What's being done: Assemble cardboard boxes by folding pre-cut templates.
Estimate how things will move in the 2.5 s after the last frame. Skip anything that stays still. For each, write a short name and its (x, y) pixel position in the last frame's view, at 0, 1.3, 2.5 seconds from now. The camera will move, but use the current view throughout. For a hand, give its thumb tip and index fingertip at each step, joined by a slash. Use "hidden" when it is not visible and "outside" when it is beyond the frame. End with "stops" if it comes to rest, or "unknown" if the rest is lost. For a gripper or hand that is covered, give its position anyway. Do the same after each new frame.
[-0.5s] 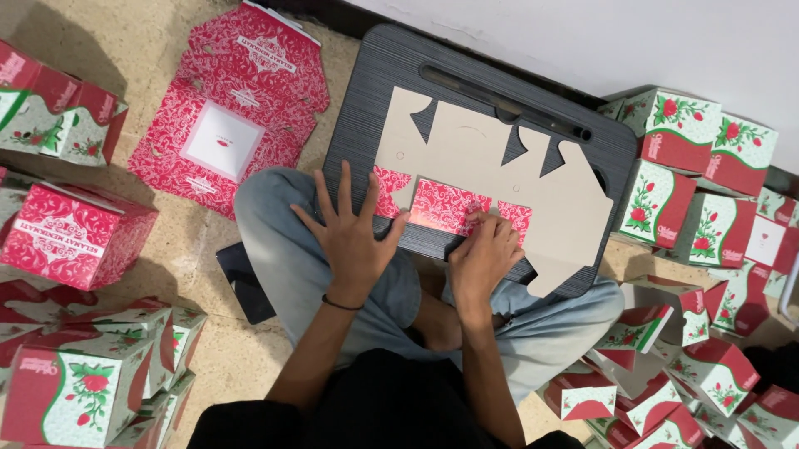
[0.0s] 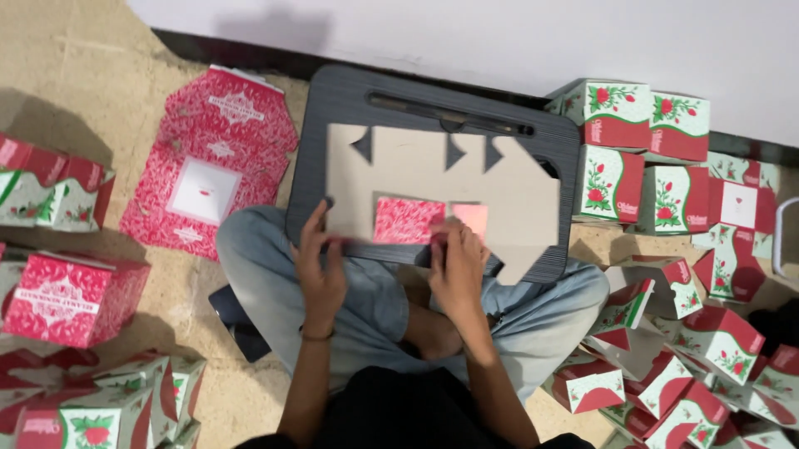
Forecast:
pink patterned cardboard box template with plain beige back: (439, 197) (430, 242) (401, 211)
left hand: (332, 239)/(339, 242) (410, 336)/(418, 319) (473, 303)/(472, 256)
right hand: (433, 247)/(433, 237) (447, 294)/(429, 274) (499, 279)/(492, 285)

